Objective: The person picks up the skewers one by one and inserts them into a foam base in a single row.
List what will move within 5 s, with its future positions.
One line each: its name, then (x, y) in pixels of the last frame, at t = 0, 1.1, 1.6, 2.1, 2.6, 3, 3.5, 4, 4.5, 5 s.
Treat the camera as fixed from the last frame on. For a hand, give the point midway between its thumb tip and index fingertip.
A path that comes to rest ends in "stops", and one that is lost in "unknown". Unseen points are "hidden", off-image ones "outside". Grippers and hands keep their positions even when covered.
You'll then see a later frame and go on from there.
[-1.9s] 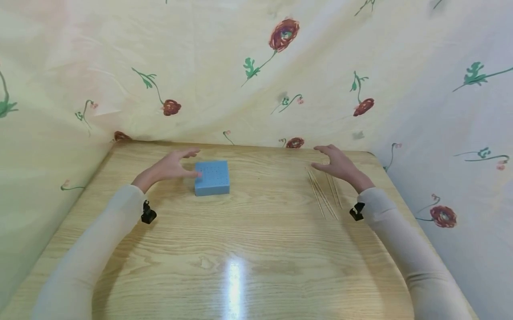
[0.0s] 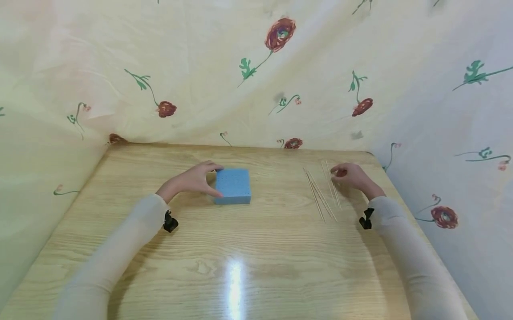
blue foam block: (232, 186) (253, 185) stops
thin wooden skewer: (333, 185) (333, 185) (333, 185) (333, 185) (336, 181) (340, 183) (340, 184) (342, 184) (340, 181) (340, 167)
left hand: (232, 181) (251, 181) stops
right hand: (340, 175) (341, 175) (345, 177) (348, 180) (349, 181) (351, 184) (350, 185) (352, 186) (351, 182) (347, 167)

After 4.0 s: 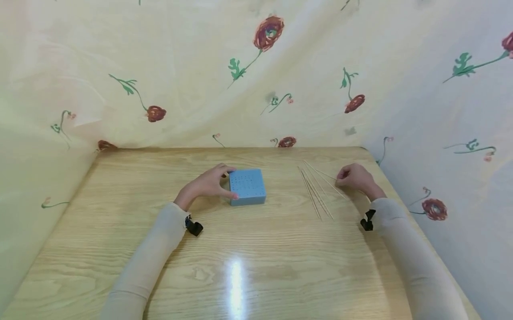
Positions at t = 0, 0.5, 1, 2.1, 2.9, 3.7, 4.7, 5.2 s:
thin wooden skewer: (337, 180) (335, 178) (334, 164) (282, 141) (260, 133) (248, 141) (238, 147) (236, 148)
right hand: (346, 182) (345, 178) (341, 163) (290, 141) (267, 135) (254, 142) (244, 147) (243, 147)

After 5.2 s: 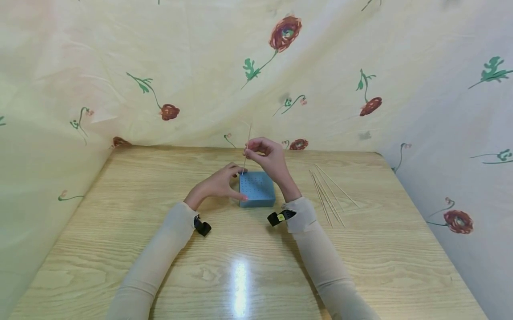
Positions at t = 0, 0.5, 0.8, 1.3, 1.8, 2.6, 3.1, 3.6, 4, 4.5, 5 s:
right hand: (254, 149) (254, 148) (254, 148) (253, 150) (253, 151) (252, 152) (251, 152) (251, 152) (252, 153) (253, 152) (265, 143)

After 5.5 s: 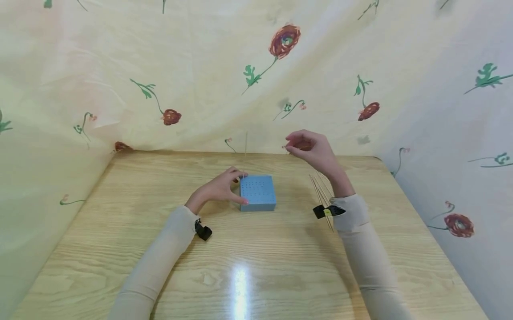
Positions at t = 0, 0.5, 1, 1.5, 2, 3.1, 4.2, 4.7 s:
right hand: (295, 144) (320, 155) (335, 169) (340, 179) (339, 181) (346, 185) (352, 190) (352, 188)

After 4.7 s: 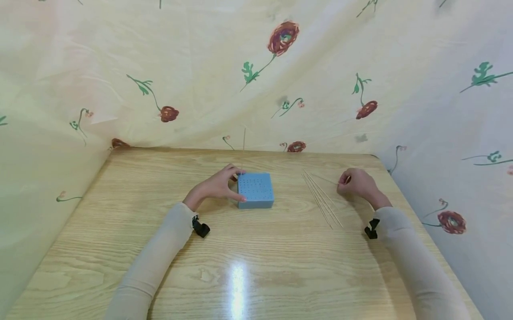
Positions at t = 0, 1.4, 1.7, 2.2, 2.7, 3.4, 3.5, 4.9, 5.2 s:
thin wooden skewer: (337, 184) (320, 162) (314, 153) (294, 134) (277, 130) (269, 130) (265, 132) (249, 147) (248, 148)
right hand: (349, 186) (327, 161) (322, 151) (302, 141) (283, 134) (274, 137) (270, 140) (254, 151) (254, 151)

